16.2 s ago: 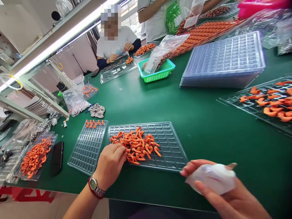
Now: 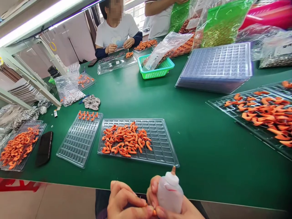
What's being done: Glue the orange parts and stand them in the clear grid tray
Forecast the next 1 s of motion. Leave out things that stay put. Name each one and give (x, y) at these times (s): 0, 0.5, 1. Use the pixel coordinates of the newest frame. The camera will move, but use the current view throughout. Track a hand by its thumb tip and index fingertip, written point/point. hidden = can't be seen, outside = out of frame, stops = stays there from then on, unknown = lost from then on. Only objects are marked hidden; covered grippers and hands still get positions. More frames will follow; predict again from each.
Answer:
small orange plastic part: (154, 212) (141, 190) (133, 183)
left hand: (150, 207)/(151, 212) (147, 197)/(140, 191) (136, 188)/(131, 185)

